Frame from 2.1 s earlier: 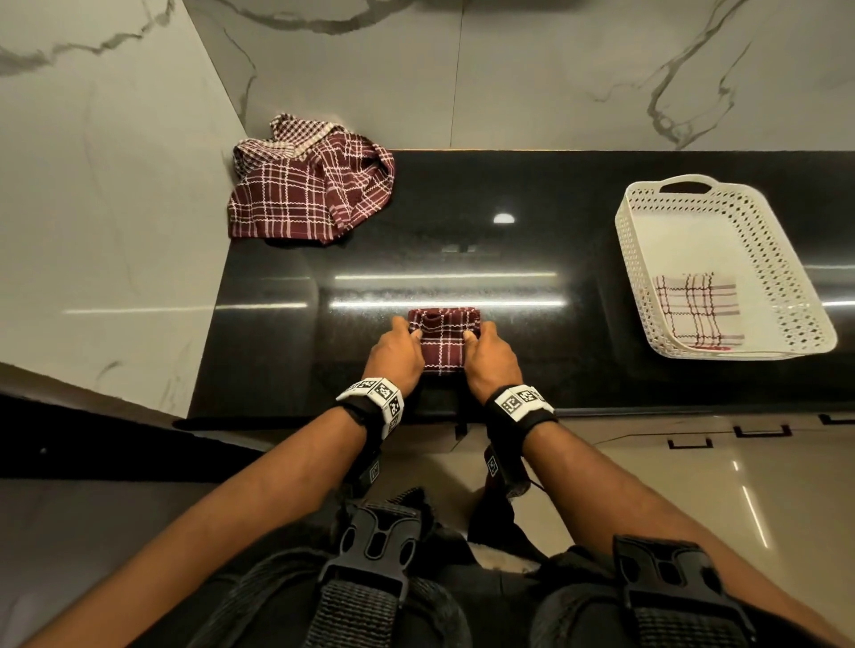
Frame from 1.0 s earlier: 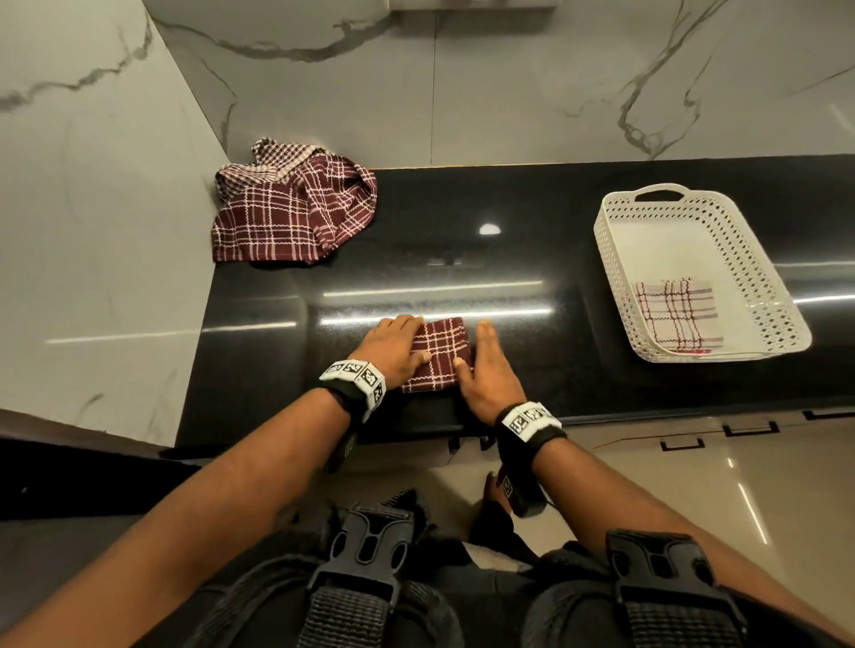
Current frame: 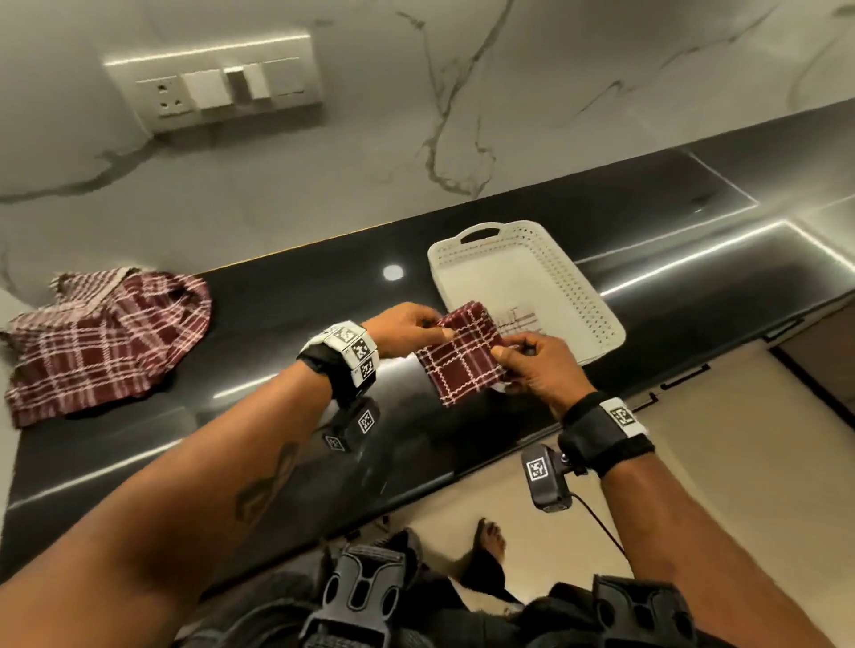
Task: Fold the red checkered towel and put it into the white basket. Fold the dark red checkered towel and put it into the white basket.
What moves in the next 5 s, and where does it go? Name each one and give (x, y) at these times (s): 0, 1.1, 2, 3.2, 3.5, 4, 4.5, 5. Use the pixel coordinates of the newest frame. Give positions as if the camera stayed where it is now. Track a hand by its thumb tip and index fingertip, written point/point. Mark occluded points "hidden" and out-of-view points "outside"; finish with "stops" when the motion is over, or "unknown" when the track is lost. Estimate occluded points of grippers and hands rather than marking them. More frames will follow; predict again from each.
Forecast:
dark red plaid towel: (464, 353) (563, 330) (576, 325) stops
dark red plaid towel: (107, 347) (107, 347) (107, 347) (192, 382) (190, 399) (251, 396) (289, 368) (154, 189)
left hand: (454, 333)/(449, 338) (548, 315)/(542, 311) (285, 323)/(294, 326) (187, 420)/(195, 413) (179, 430)/(202, 409) (177, 352)/(176, 347) (78, 317)/(65, 321) outside
right hand: (494, 351)/(498, 346) (586, 321)/(587, 305) (354, 377)/(352, 361) (223, 442)/(230, 397) (212, 432)/(204, 393) (257, 374)/(239, 345) (310, 295)/(286, 294) (243, 62)/(223, 47)

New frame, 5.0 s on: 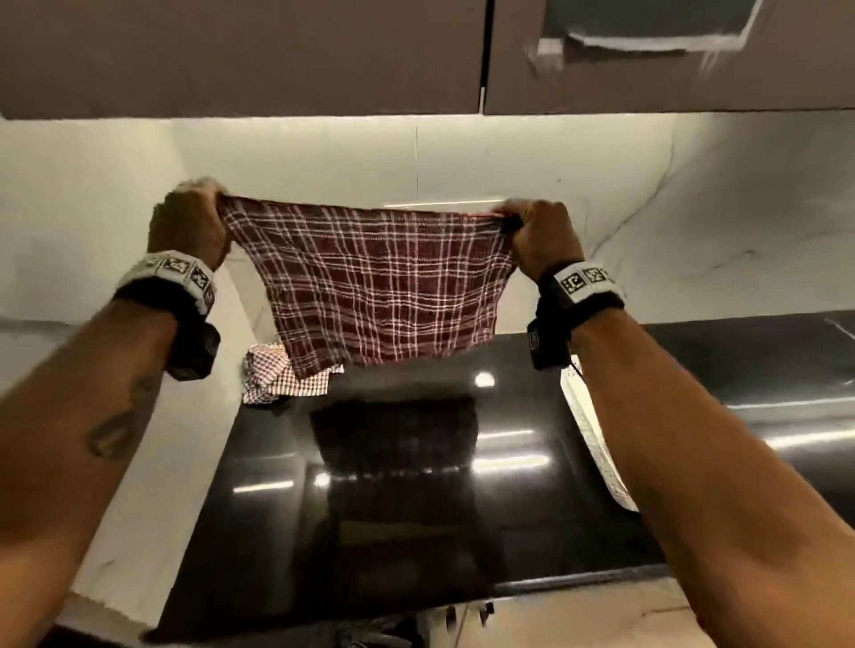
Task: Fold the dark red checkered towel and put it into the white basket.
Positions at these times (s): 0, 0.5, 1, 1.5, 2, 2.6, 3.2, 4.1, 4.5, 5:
dark red plaid towel: (378, 281) (402, 414) (427, 475) (413, 515) (417, 515) (423, 537) (415, 529) (402, 497) (406, 495) (415, 504)
left hand: (221, 219)/(225, 200) (269, 492)/(280, 487) outside (273, 633)/(277, 634) (294, 462)/(294, 463) (297, 459)/(290, 448) (335, 502)/(318, 467) (342, 537)/(319, 499) (356, 550)/(335, 511) (337, 503)/(324, 494)
right hand: (503, 223)/(491, 214) (544, 468)/(528, 454) (582, 582)/(558, 583) (575, 560)/(579, 560) (500, 424)/(500, 423) (489, 413)/(497, 399) (449, 472)/(468, 433) (457, 496)/(473, 458) (473, 522)/(491, 479) (444, 508)/(456, 484)

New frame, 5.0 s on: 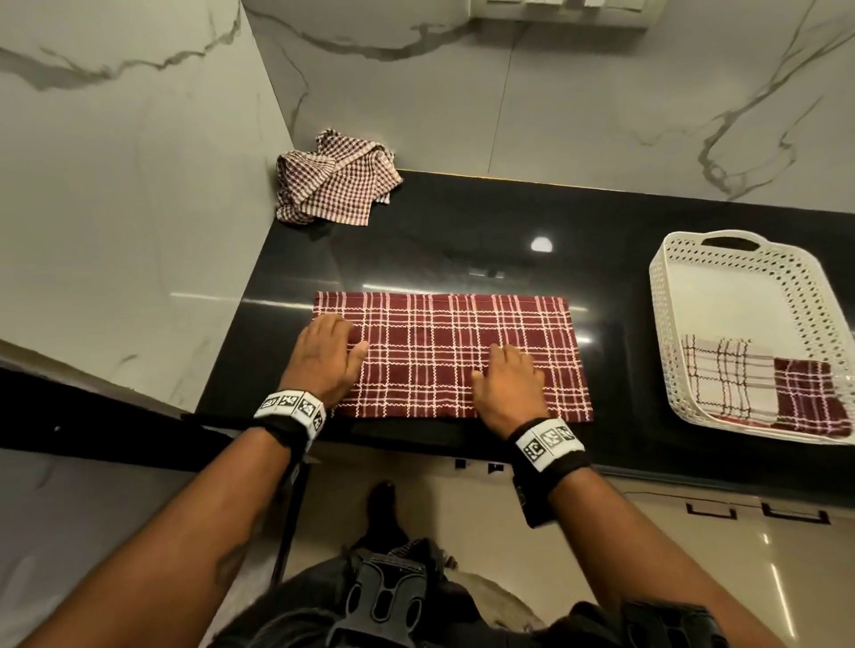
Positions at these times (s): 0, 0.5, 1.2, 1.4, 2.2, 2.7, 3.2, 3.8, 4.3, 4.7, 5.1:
dark red plaid towel: (445, 354) (460, 312) (472, 311) (469, 333) (459, 381) (462, 343) (462, 340) (460, 339) (463, 343) (461, 348) (458, 398)
left hand: (364, 343)/(352, 332) (401, 406)/(408, 388) (412, 453)/(405, 411) (398, 461)/(408, 434) (378, 370)/(394, 362) (411, 281)/(417, 280) (416, 274)/(413, 262) (429, 330)/(436, 298) (426, 365)/(425, 328) (433, 391)/(422, 348) (390, 457)/(413, 397)
right hand: (476, 373)/(493, 352) (448, 284)/(467, 261) (495, 477)/(508, 427) (525, 480)/(518, 446) (539, 392)/(529, 383) (531, 294)/(523, 293) (528, 290)/(529, 280) (496, 342)/(508, 309) (505, 370)/(522, 333) (478, 398)/(498, 354) (513, 481)/(495, 417)

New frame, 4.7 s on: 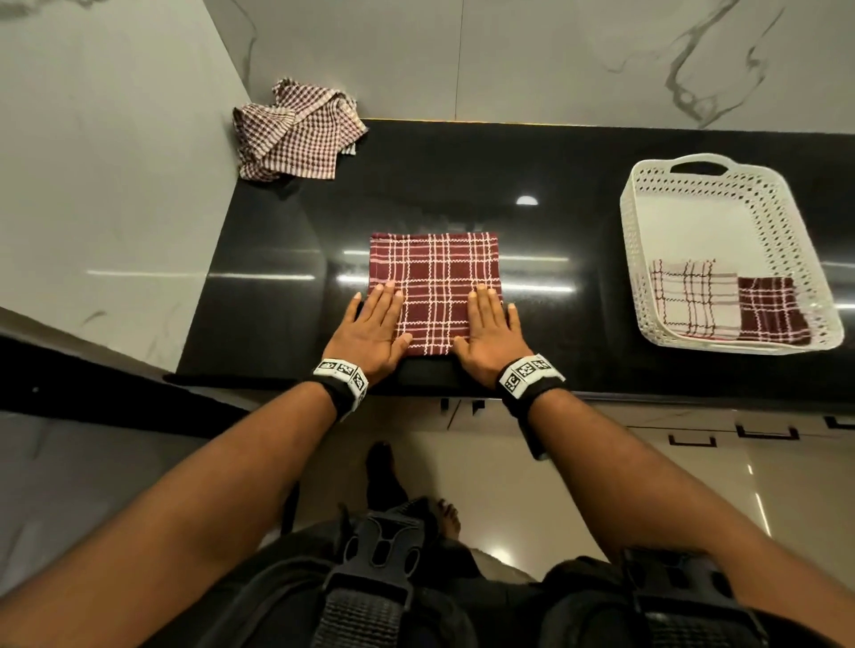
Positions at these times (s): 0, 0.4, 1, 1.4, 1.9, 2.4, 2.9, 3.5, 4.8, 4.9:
dark red plaid towel: (434, 291) (435, 339) (431, 333) (437, 334) (436, 333) (444, 333) (430, 320) (432, 333) (433, 310) (432, 310)
left hand: (409, 335)/(397, 295) (373, 403)/(390, 342) (368, 323)/(362, 326) (374, 311)/(362, 314) (379, 324)/(370, 297) (409, 351)/(387, 306) (410, 343)/(414, 322) (397, 399)/(413, 346) (415, 325)/(414, 287) (416, 324)/(413, 285)
right hand: (454, 338)/(472, 296) (493, 415)/(471, 355) (494, 324)/(492, 338) (494, 316)/(500, 331) (481, 316)/(493, 306) (461, 348)/(495, 301) (453, 368)/(465, 354) (454, 405)/(441, 340) (429, 330)/(442, 289) (428, 333)/(443, 288)

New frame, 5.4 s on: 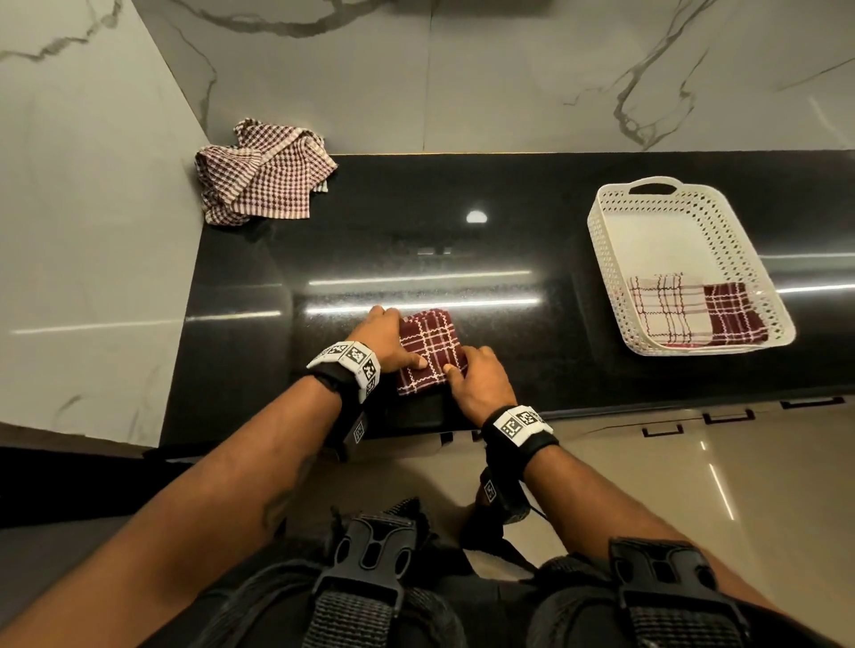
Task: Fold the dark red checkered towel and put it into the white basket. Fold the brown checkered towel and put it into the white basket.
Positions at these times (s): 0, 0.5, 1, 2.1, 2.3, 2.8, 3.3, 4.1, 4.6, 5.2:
dark red plaid towel: (429, 350) (563, 325) (745, 300) (733, 307) stops
brown and white small-checkered towel: (263, 172) (263, 172) (263, 172) (263, 172) (263, 172) (271, 172) (271, 172) (308, 211) (308, 222) (369, 181)
left hand: (425, 365)/(399, 325) (583, 294)/(586, 275) (761, 263)/(752, 263) (641, 224)/(644, 224) (500, 212)/(507, 212) (257, 215)/(256, 195) (229, 185)/(229, 178) (348, 243)/(350, 242) (363, 253)/(370, 248) (250, 40)/(254, 65)
right hand: (447, 364)/(455, 358) (585, 346)/(583, 341) (808, 303)/(797, 308) (688, 274)/(702, 237) (538, 293)/(538, 261) (390, 342)/(391, 301) (391, 343)/(390, 300) (390, 272)/(391, 275) (385, 251)/(370, 236) (449, 82)/(446, 87)

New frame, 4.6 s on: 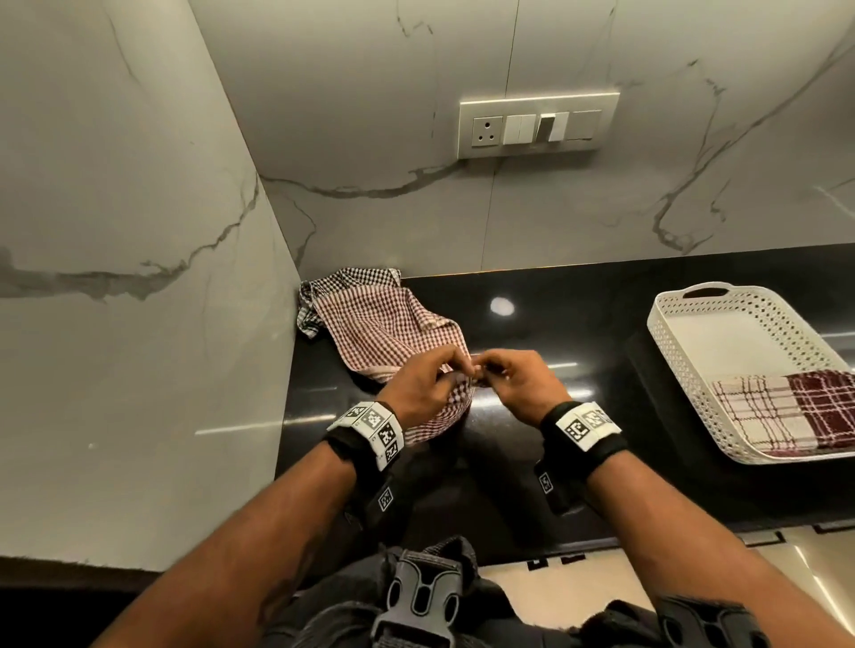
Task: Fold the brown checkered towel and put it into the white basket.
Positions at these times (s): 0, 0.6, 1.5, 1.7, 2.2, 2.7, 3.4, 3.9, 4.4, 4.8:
brown and white small-checkered towel: (398, 346) (451, 308) (503, 407) (515, 469) (534, 527) (482, 447) (476, 451) (482, 450) stops
left hand: (462, 379)/(470, 374) (374, 218)/(374, 234) (419, 512)/(420, 500) (453, 587)/(459, 593) (449, 621)/(451, 622) (398, 398)/(396, 399) (449, 406)/(445, 381) (442, 437)/(422, 397) (440, 473)/(414, 430) (465, 512)/(440, 465)
right hand: (481, 375)/(467, 362) (537, 237)/(533, 240) (623, 478)/(604, 472) (637, 549)/(614, 539) (683, 585)/(677, 588) (546, 367)/(543, 369) (475, 400)/(471, 375) (515, 417)/(525, 377) (533, 443)/(547, 403) (527, 484)/(534, 439)

